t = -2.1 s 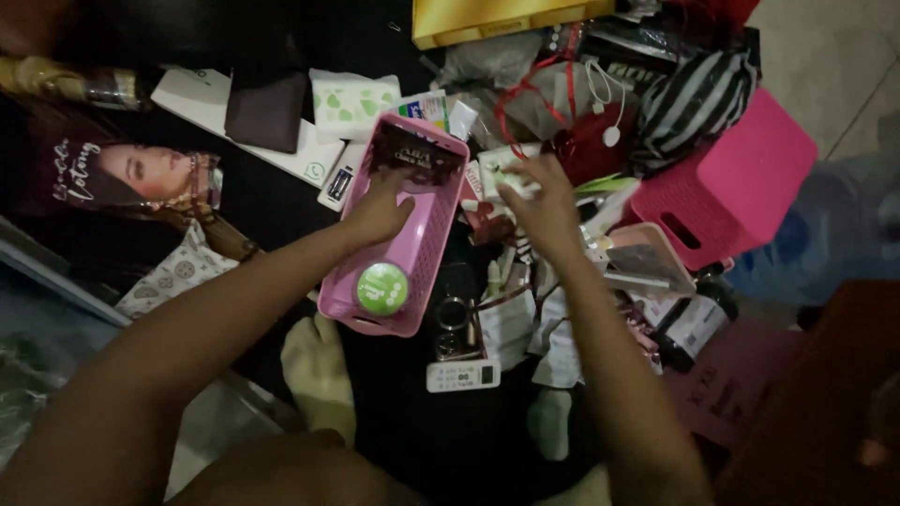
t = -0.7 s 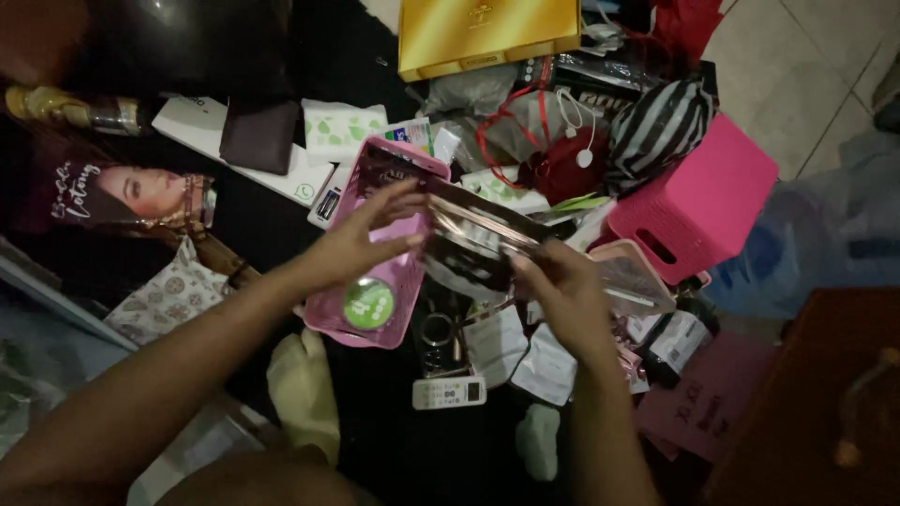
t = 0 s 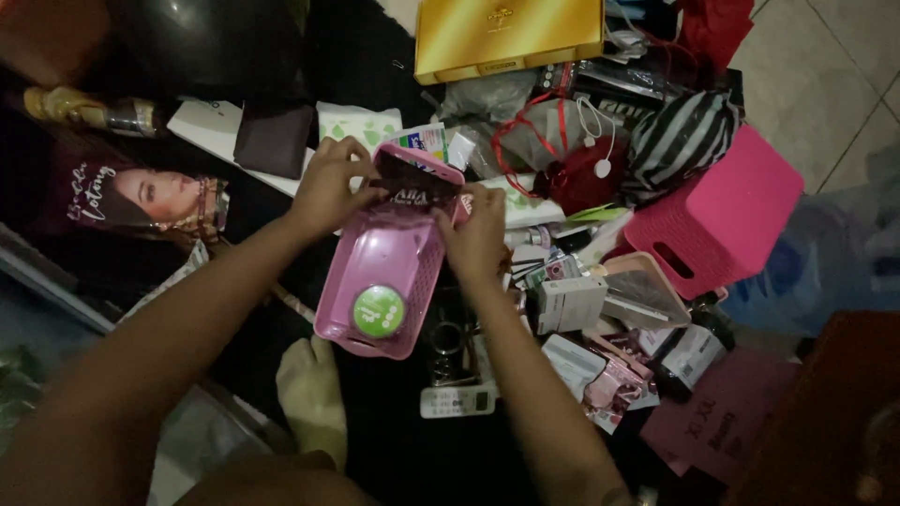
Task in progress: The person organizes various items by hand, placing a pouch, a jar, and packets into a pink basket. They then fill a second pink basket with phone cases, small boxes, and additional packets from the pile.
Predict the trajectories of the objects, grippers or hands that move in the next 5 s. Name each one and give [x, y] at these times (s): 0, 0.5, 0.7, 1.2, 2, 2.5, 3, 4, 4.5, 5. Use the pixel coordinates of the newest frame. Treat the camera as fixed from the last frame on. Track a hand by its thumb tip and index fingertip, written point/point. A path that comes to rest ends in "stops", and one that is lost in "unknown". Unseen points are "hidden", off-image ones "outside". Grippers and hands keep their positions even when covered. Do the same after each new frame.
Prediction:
brown AHA packet: [572, 364] [572, 364] [572, 364] [572, 364] [572, 364] [572, 364] [586, 385] [576, 387] [427, 257] [406, 227]
left hand: [384, 196]/[381, 182] [397, 193]/[404, 170] [412, 192]/[417, 177] [385, 179]/[397, 166] [391, 215]/[393, 195] [383, 237]/[385, 226] [381, 243]/[385, 230] [453, 356]/[469, 323] [366, 264]/[347, 230] [400, 277]/[406, 251]
right hand: [434, 215]/[456, 197] [390, 244]/[390, 235] [388, 252]/[389, 238] [372, 249]/[376, 235] [385, 238]/[391, 231] [412, 308]/[417, 308] [504, 384]/[517, 320] [552, 382]/[546, 372] [437, 255]/[444, 236] [424, 227]/[422, 215]

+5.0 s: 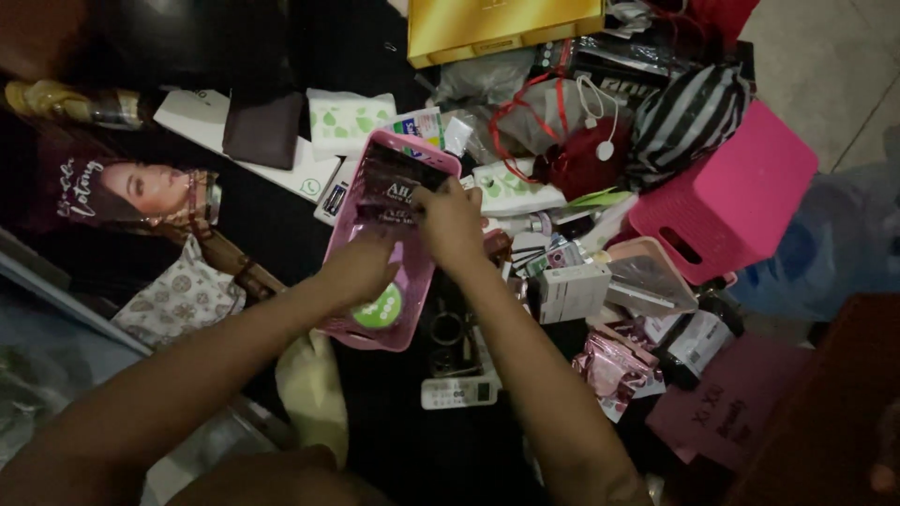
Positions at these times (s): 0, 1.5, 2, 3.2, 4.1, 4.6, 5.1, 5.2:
brown AHA packet: [392, 211] [410, 185] stops
maroon Gluta packet: hidden [534, 334] [569, 326] [394, 214] [399, 210] [395, 209] [401, 206] [402, 203]
maroon Gluta packet: [613, 363] [613, 363] [613, 363] [613, 363] [613, 363] [608, 376] [486, 276] [427, 251]
left hand: [398, 265]/[403, 238] [432, 264]/[440, 252] [450, 361]/[456, 370] [349, 238]/[332, 223] [395, 238]/[397, 235] [394, 240]/[388, 230] [368, 227]/[381, 206] [365, 233]/[374, 210]
right hand: [419, 213]/[417, 201] [556, 363]/[566, 325] [600, 383]/[590, 320] [421, 219]/[425, 210] [476, 273]/[478, 256] [616, 371]/[622, 359] [509, 259]/[512, 242] [454, 234]/[460, 224]

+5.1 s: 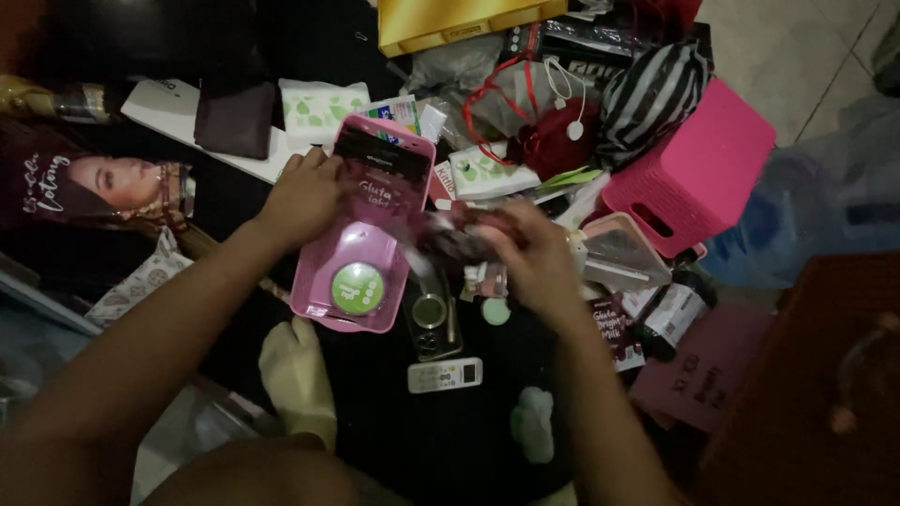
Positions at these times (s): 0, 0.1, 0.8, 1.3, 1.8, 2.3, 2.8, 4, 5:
maroon Gluta packet: [457, 239] [400, 218] [354, 203] [370, 211] stops
maroon Gluta packet: [613, 332] [613, 332] [613, 332] [613, 332] [618, 320] [460, 250] [370, 235] [359, 230] [363, 226]
left hand: [346, 212]/[357, 191] [342, 218]/[350, 195] [356, 250]/[356, 243] [355, 248]/[367, 230] [360, 255]/[363, 240] [437, 286]/[442, 257] [321, 231]/[284, 199] [367, 263]/[365, 243] [368, 281]/[372, 241]
right hand: [483, 232]/[485, 216] [429, 211]/[434, 201] [366, 203]/[360, 193] [574, 279]/[585, 267] [609, 338]/[617, 314] [433, 322]/[441, 275] [395, 229]/[393, 209] [377, 255]/[373, 221] [393, 157]/[388, 135]

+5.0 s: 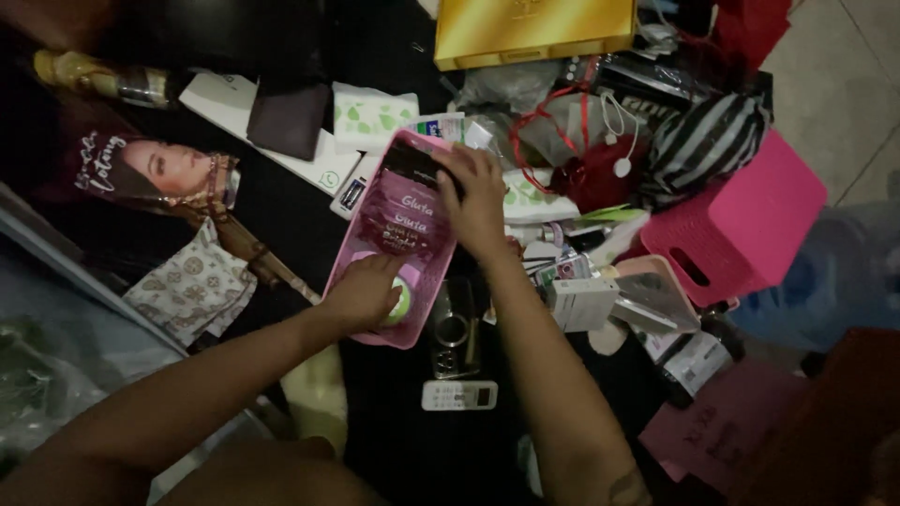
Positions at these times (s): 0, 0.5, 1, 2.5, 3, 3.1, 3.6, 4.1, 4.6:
green-lidded jar: [392, 301] [391, 297] [390, 293] [388, 291] [392, 295] [394, 296] [396, 316] [410, 323] [420, 323]
small white box: [582, 304] [582, 304] [582, 304] [582, 304] [582, 304] [582, 304] [573, 345] [590, 387] [590, 387]
clear phone case: [652, 298] [652, 298] [652, 298] [652, 298] [652, 298] [652, 298] [652, 298] [658, 323] [626, 367]
left hand: [397, 294]/[405, 255] [397, 296]/[403, 260] [396, 295]/[402, 258] [395, 296]/[402, 255] [395, 299]/[399, 267] [399, 293]/[395, 270] [397, 293]/[393, 263] [393, 309]/[392, 283] [388, 325]/[388, 299]
right hand: [440, 177]/[438, 156] [417, 147]/[424, 139] [413, 144]/[405, 138] [413, 180]/[419, 161] [387, 220]/[408, 152] [391, 224]/[415, 163] [559, 348]/[589, 326] [598, 348]/[628, 337] [570, 358]/[613, 343]

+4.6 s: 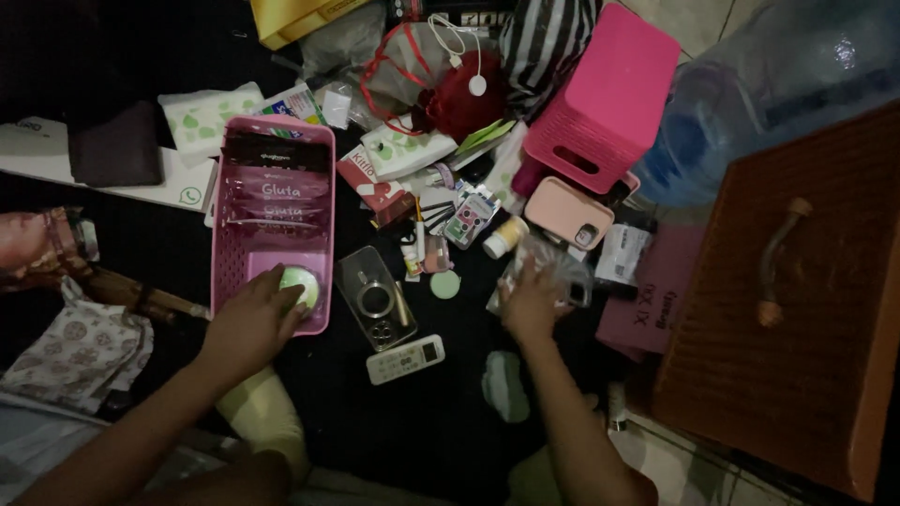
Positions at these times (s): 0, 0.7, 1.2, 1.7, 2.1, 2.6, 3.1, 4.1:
green-lidded jar: [297, 290] [297, 295] [295, 295] [279, 304] [258, 293] [260, 275] [264, 281] [261, 290]
peach pink phone case: [570, 214] [557, 201] [555, 154] [532, 205] stops
left hand: [302, 313]/[295, 289] [299, 315]/[297, 293] [298, 315]/[297, 294] [219, 285]/[186, 247] [230, 296]/[229, 269] [230, 297]/[228, 269] [223, 291]/[222, 266] [226, 307]/[222, 267]
right hand: [498, 283]/[532, 256] [572, 172]/[564, 170] [581, 142]/[574, 146] [290, 301]/[256, 292] [265, 291]/[247, 266] [271, 292]/[255, 254] [267, 298]/[250, 283] [264, 294]/[240, 261]

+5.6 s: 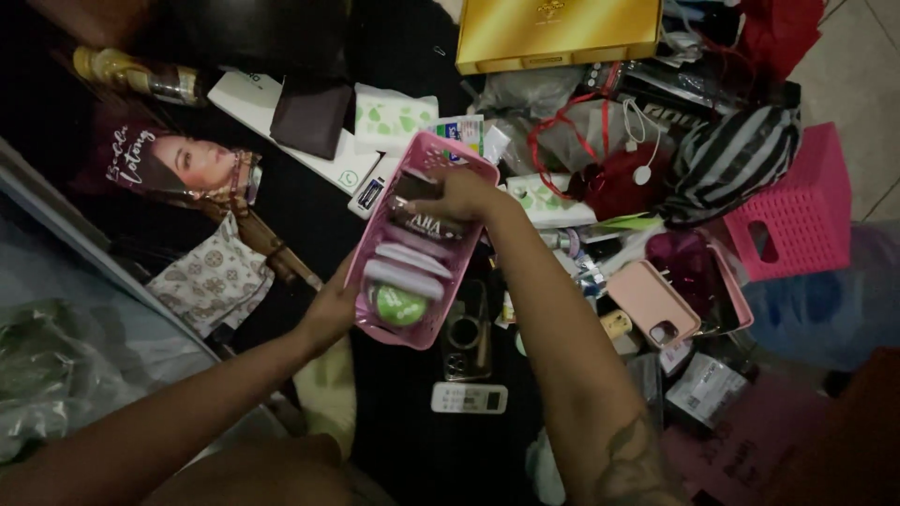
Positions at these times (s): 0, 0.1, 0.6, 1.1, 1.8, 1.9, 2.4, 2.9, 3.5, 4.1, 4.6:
Bedda Lotong maroon pouch: [165, 162] [165, 162] [165, 162] [172, 162] [138, 142] [125, 102] [462, 113] [469, 140] [465, 162] stops
left hand: [362, 271]/[368, 242] [366, 267]/[369, 237] [297, 206]/[299, 181] [123, 149]/[75, 196] [74, 149]/[21, 152] [78, 124]/[23, 119] [416, 69]/[414, 56] [438, 101]/[439, 102] [439, 152]/[435, 130] [408, 193]/[409, 184] [389, 191]/[384, 153]
right hand: [413, 215]/[422, 189] [411, 219]/[423, 185] [405, 220]/[425, 176] [401, 220]/[426, 158] [405, 227]/[423, 181] [405, 228]/[422, 181] [407, 227]/[425, 191] [417, 222]/[432, 203] [467, 177]/[496, 154] [459, 238]/[470, 221] [471, 224]/[483, 205]

